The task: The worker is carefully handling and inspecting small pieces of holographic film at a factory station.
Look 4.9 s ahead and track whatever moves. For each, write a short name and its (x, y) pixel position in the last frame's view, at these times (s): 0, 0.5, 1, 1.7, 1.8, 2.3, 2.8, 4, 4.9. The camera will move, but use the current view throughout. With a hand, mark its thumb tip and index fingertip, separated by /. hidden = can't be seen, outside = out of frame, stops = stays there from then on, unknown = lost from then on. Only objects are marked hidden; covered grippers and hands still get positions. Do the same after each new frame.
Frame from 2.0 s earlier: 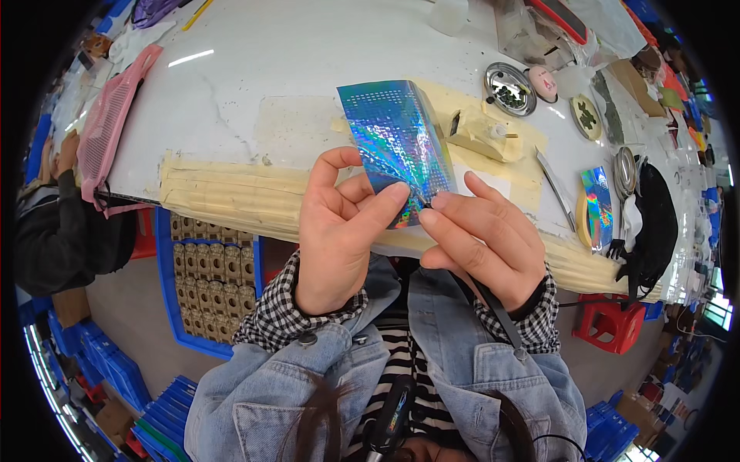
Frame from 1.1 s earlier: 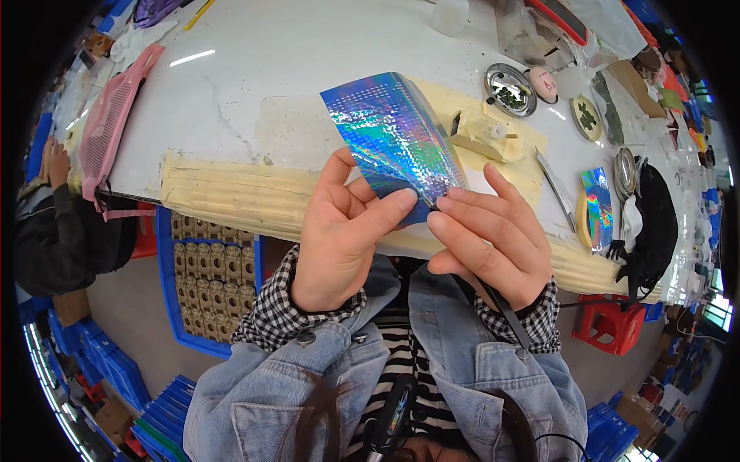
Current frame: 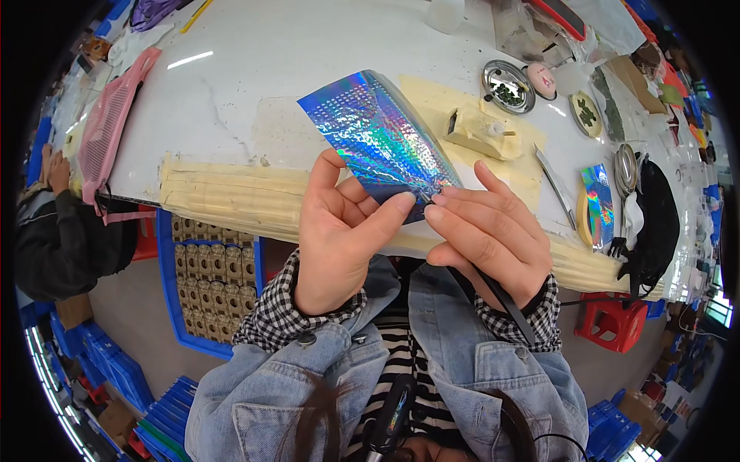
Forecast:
blue holographic film sheet: (379, 140) (395, 138) (394, 141) (397, 156) (394, 153) (388, 147) (384, 147) (392, 146) (390, 146)
black tweezers: (484, 277) (479, 284) (478, 284) (508, 265) (517, 265) (500, 257) (520, 254) (478, 284) (477, 284)
left hand: (404, 198)/(369, 146) (402, 197)/(383, 149) (403, 195)/(383, 151) (403, 192)/(374, 151) (399, 191)/(370, 148) (374, 180)/(355, 139) (371, 178)/(352, 137) (397, 195)/(364, 152) (397, 189)/(370, 154)
right hand: (426, 257)/(432, 209) (424, 257)/(430, 216) (424, 259)/(432, 216) (453, 271)/(454, 219) (464, 267)/(466, 215) (468, 236)/(472, 211) (478, 239)/(488, 209) (423, 259)/(432, 217) (423, 256)/(430, 211)

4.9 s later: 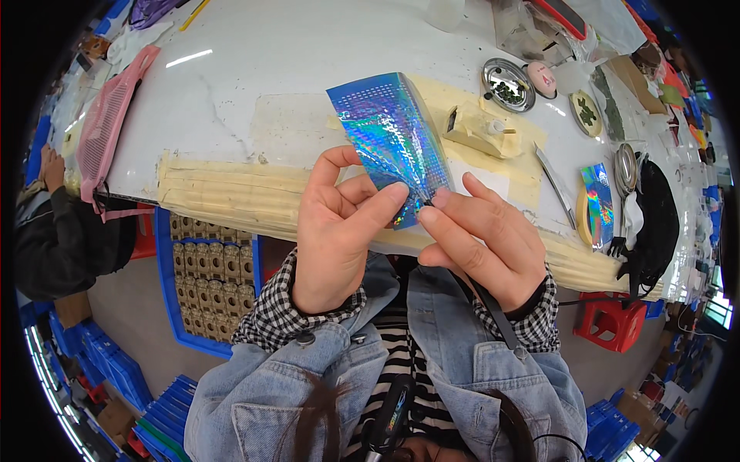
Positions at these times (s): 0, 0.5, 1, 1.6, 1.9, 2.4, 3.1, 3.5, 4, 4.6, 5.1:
black tweezers: (476, 283) (477, 285) (513, 273) (498, 256) (504, 258) (496, 257) (506, 292) (483, 283) stops
left hand: (396, 186)/(369, 151) (396, 188)/(369, 152) (378, 179)/(346, 142) (370, 171)/(340, 138) (371, 173)/(341, 139) (369, 177)/(341, 142) (387, 180)/(371, 155) (394, 194)/(364, 165) (395, 195)/(363, 163) (397, 184)/(372, 157) (398, 187)/(370, 158)
right hand: (422, 254)/(429, 209) (422, 259)/(429, 215) (464, 248)/(475, 210) (472, 233)/(476, 207) (476, 235)/(481, 207) (470, 238)/(476, 208) (449, 282)/(462, 233) (423, 261)/(429, 218) stops

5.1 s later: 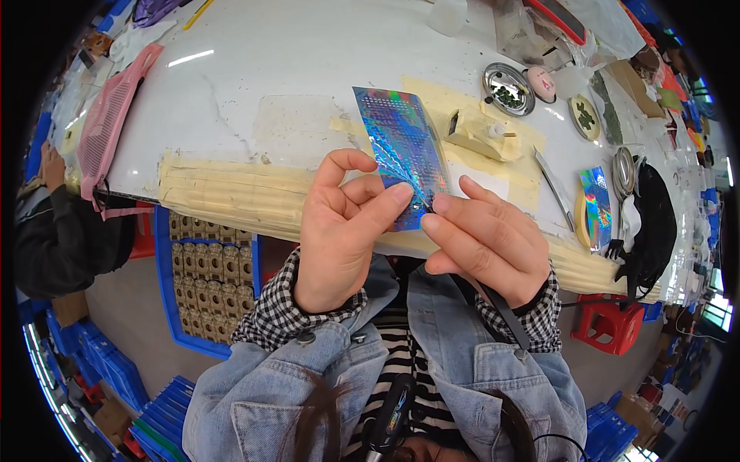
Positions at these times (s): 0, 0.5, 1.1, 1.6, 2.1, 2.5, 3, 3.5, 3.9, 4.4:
blue holographic film sheet: (402, 154) (400, 152) (404, 157) (404, 160) (403, 156) (402, 154) (405, 157) (387, 154) stops
black tweezers: (481, 284) (479, 287) (481, 285) (501, 269) (495, 274) (490, 275) (508, 244) (525, 255) (506, 256) (519, 252)
right hand: (426, 262)/(431, 218) (423, 264)/(432, 222) (425, 266)/(432, 222) (451, 278)/(444, 217) (441, 278)/(437, 218) (434, 273)/(433, 216) (457, 241)/(452, 206) (484, 229)/(490, 200) (477, 231)/(485, 209) (485, 232)/(493, 210)

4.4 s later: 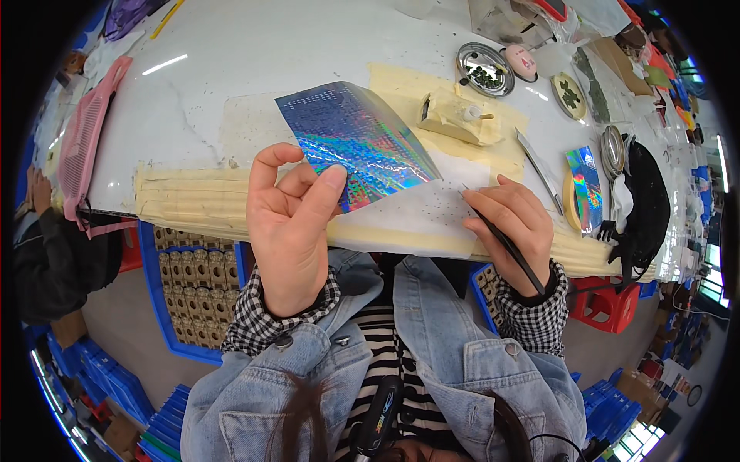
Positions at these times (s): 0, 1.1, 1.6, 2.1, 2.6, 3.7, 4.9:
blue holographic film sheet: (356, 146) (356, 147) (357, 145) (359, 147) (368, 155) (360, 149) (370, 138)
black tweezers: (504, 240) (525, 224) (540, 221) (523, 425) (515, 453) (472, 268) (470, 264)
left hand: (334, 173)/(301, 147) (331, 171)/(299, 147) (334, 173)/(302, 143) (332, 178)/(299, 147) (336, 181)/(305, 149) (365, 190)/(352, 165) (370, 194)/(333, 169)
right hand: (467, 221)/(474, 198) (481, 208)/(480, 197) (503, 210)/(496, 194) outside outside (418, 275)/(433, 220) (421, 240)/(418, 210)

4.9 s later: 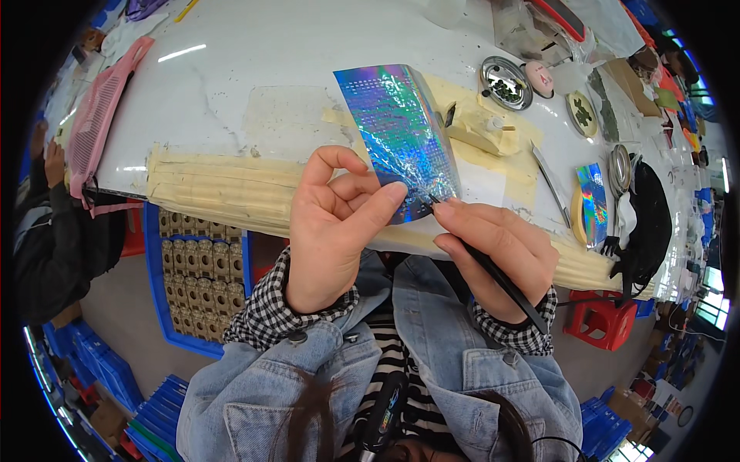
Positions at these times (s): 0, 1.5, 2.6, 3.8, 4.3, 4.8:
black tweezers: (489, 266) (491, 252) (494, 248) (518, 223) (524, 236) (512, 246)
left hand: (396, 193)/(361, 165) (393, 189)/(364, 163) (397, 188)/(366, 162) (385, 185)/(357, 160) (379, 176)/(351, 151) (359, 172)/(338, 150)
right hand: (442, 241)/(444, 211) (444, 246)/(445, 213) (449, 243)/(449, 211) (490, 216)/(478, 195) (495, 225)/(492, 206) (487, 224)/(491, 206)

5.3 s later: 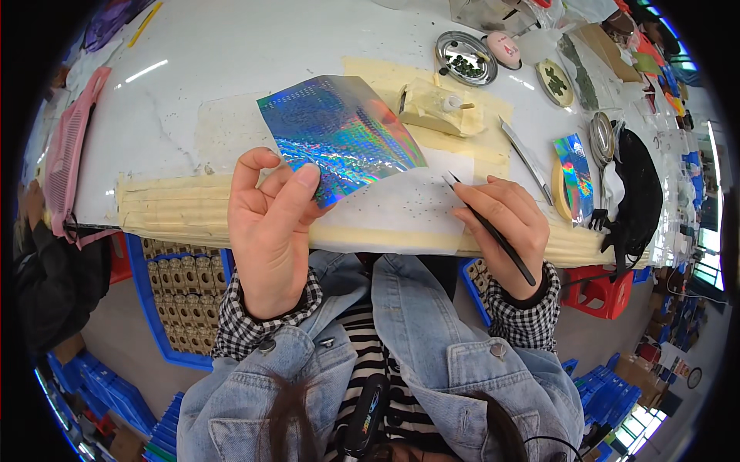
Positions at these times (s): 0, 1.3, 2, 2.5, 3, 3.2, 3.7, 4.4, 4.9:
black tweezers: (491, 230) (443, 274) (442, 272) (441, 270) (422, 276) (424, 276) (451, 254) (455, 237) (455, 234)
left hand: (301, 174)/(281, 154) (336, 189)/(306, 167) unknown
right hand: (462, 211)/(465, 189) (389, 263)/(386, 222) unknown

